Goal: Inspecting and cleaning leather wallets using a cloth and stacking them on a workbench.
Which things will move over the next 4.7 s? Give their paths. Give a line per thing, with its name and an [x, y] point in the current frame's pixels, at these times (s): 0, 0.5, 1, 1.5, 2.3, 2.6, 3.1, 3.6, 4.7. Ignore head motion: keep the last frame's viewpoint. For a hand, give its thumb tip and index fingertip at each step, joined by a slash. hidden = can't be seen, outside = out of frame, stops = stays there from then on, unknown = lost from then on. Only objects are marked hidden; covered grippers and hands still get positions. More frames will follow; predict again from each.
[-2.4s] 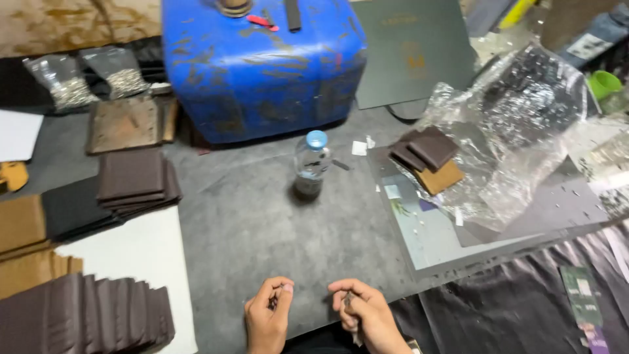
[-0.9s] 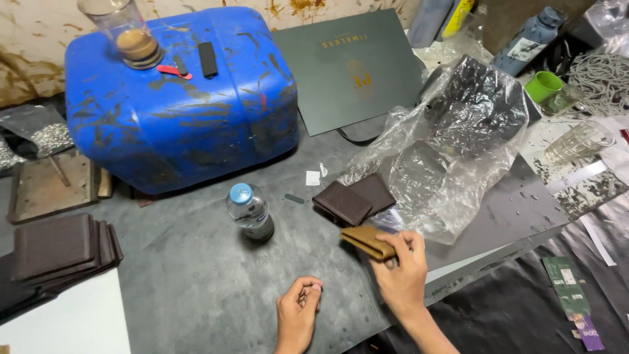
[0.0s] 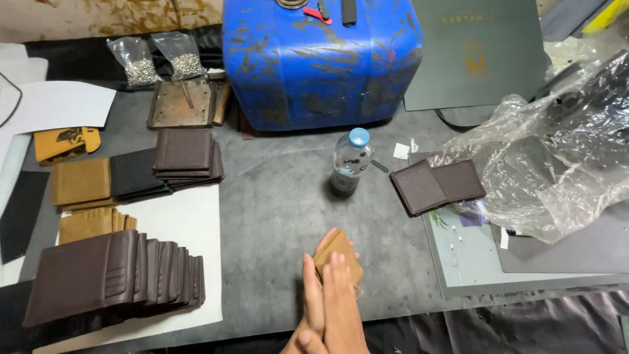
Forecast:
tan leather wallet: [338, 256] [282, 281] [267, 272] [296, 280] [288, 282] [300, 293] [269, 282] [299, 340] [265, 300]
small grey cloth: hidden hidden hidden hidden hidden [311, 251] [321, 294] hidden [321, 255]
left hand: [303, 259]/[335, 231] [259, 274]/[297, 244] [226, 275]/[268, 243] [244, 277]/[232, 256] [266, 270]/[286, 243] [289, 282]/[302, 254] [219, 257]/[258, 230] [294, 283]/[301, 292] [226, 282]/[274, 256]
right hand: [301, 332]/[327, 267] [282, 312]/[292, 243] [271, 339]/[267, 312] [315, 286]/[332, 254] [275, 332]/[282, 264] [322, 260]/[314, 246] [317, 303]/[314, 286] [298, 290]/[277, 271] [330, 257]/[328, 255]

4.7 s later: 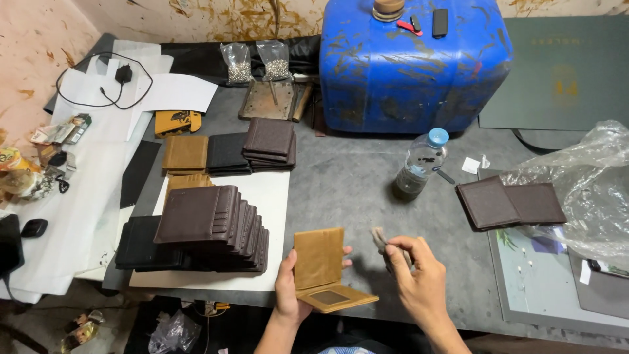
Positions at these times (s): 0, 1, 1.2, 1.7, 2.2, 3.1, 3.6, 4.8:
tan leather wallet: [325, 275] [336, 278] [336, 273] [321, 280] [333, 268] [314, 248] [322, 244] [368, 273]
small grey cloth: [382, 245] [330, 277] [328, 277] [376, 279] [363, 280] [338, 281] [349, 269] [378, 224]
left hand: [295, 251]/[337, 239] [303, 234]/[326, 211] [306, 240]/[331, 213] [280, 245]/[306, 217] [305, 245]/[358, 246] [285, 244]/[331, 234] [296, 241]/[344, 230] [363, 264]/[355, 278]
right hand: [391, 248]/[389, 247] [345, 288]/[333, 281] [345, 289]/[328, 283] [396, 280]/[378, 277] [360, 283]/[354, 298] [324, 344]/[326, 295] [335, 318]/[341, 273] [386, 259]/[390, 237]

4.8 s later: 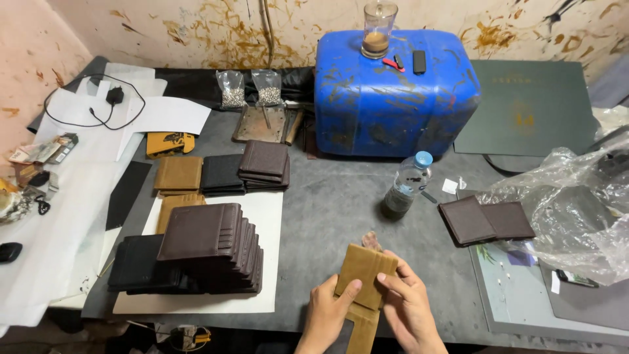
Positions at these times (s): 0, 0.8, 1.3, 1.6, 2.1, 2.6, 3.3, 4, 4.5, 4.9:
tan leather wallet: [364, 290] [347, 274] [343, 263] [335, 269] [341, 275] [340, 254] [327, 265] [323, 280] [338, 269] [328, 282]
small grey cloth: [371, 242] [384, 272] [365, 227] [355, 226] [372, 280] [357, 222] [319, 282] [378, 318] [354, 314] [395, 296]
left hand: [359, 281]/[351, 296] [337, 259]/[334, 254] [337, 256]/[346, 245] [319, 253]/[333, 245] [310, 248]/[319, 241] [330, 258]/[351, 251] [293, 263]/[342, 246] [275, 257]/[316, 233] [325, 257]/[343, 251] [295, 263]/[357, 264]
right hand: [381, 275]/[382, 254] [387, 272]/[388, 271] [339, 279]/[354, 238] [337, 280]/[348, 238] [359, 276]/[352, 270] [343, 286]/[354, 238] [331, 333]/[325, 297] [388, 303]/[364, 299] [366, 349]/[350, 320] [401, 299]/[391, 283]

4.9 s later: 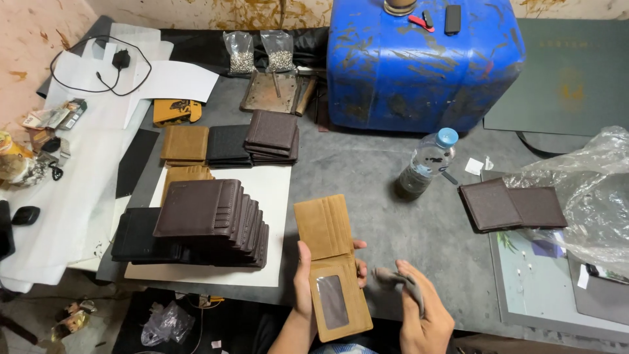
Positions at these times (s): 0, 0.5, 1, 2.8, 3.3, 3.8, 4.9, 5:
tan leather wallet: [331, 264] [339, 267] [349, 273] [340, 168] [169, 75] [195, 144] [195, 135] [195, 135]
small grey cloth: [401, 283] [391, 270] hidden [344, 207] [192, 133] [281, 131] [366, 258] [373, 264]
left hand: [298, 242]/[364, 247] [306, 247]/[357, 246] [335, 257]/[335, 255] unknown
right hand: [408, 287]/[398, 269] [399, 276]/[387, 263] [382, 291]/[356, 286] [348, 182]/[345, 182] [175, 106]/[181, 108] [273, 116]/[270, 118] [386, 255]/[380, 247] [392, 262]/[388, 254]

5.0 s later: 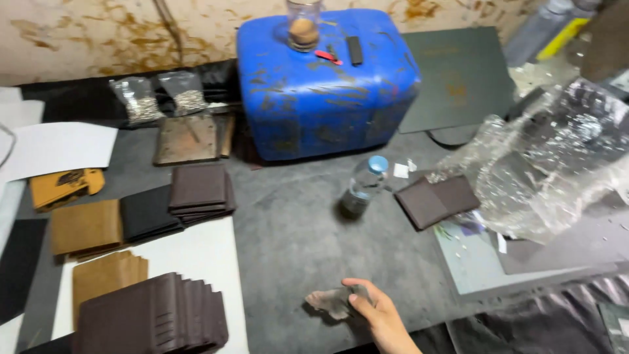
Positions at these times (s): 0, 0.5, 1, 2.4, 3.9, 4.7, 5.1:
small grey cloth: [334, 302] [373, 314] [342, 333] [332, 344] [339, 325] [375, 269] [390, 238]
dark brown leather wallet: [422, 204] [422, 204] [415, 200] [335, 293] stops
left hand: [60, 319]/[71, 306] [364, 312]/[364, 302] [328, 335]/[330, 337] [322, 349]/[322, 334] [334, 334]/[335, 317] [351, 259]/[338, 238] [375, 205]/[344, 169]
right hand: [350, 293]/[344, 284] [398, 300]/[379, 295] [418, 215]/[438, 200] [340, 345]/[330, 321] [349, 327]/[336, 321] [382, 258]/[374, 256] [398, 236]/[391, 225]

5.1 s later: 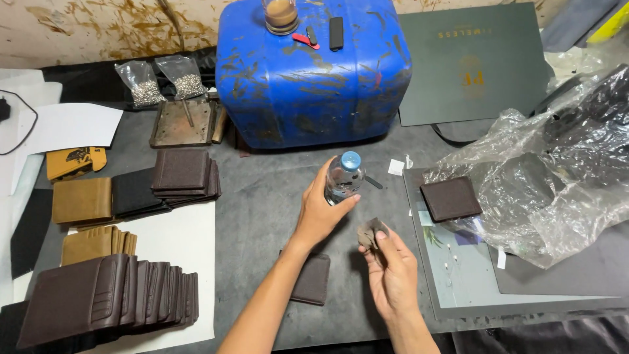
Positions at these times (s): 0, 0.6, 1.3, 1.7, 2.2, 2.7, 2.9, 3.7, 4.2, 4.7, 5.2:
small grey cloth: [371, 237] [366, 264] [362, 274] [361, 273] [368, 265] [372, 267] [368, 274] [351, 287] [335, 299] [342, 282] [304, 310]
dark brown leather wallet: [311, 279] [311, 279] [311, 279] [311, 279] [311, 279] [311, 279] [311, 279] [306, 282] [303, 298] [297, 307] [286, 302]
clear plastic bottle with blue cap: [343, 180] [306, 228] [306, 231] [307, 230] [309, 225] [315, 168] [310, 175] [314, 179] stops
left hand: [356, 200]/[331, 158] [298, 231]/[331, 218] [312, 229]/[336, 234] [312, 227]/[336, 232] [303, 226]/[330, 215] [331, 185]/[308, 152] [328, 193]/[298, 152] [304, 313]/[293, 259] [285, 302]/[308, 278] [270, 300]/[289, 277] [252, 290]/[275, 276]
right hand: [378, 236]/[376, 223] [371, 255]/[368, 243] [367, 263]/[360, 258] [366, 262]/[359, 256] [372, 258]/[369, 256] [379, 263]/[370, 257] [375, 271]/[369, 263] [359, 285]/[354, 271] [342, 292]/[336, 279] [345, 288]/[338, 276] [312, 320]/[305, 303]

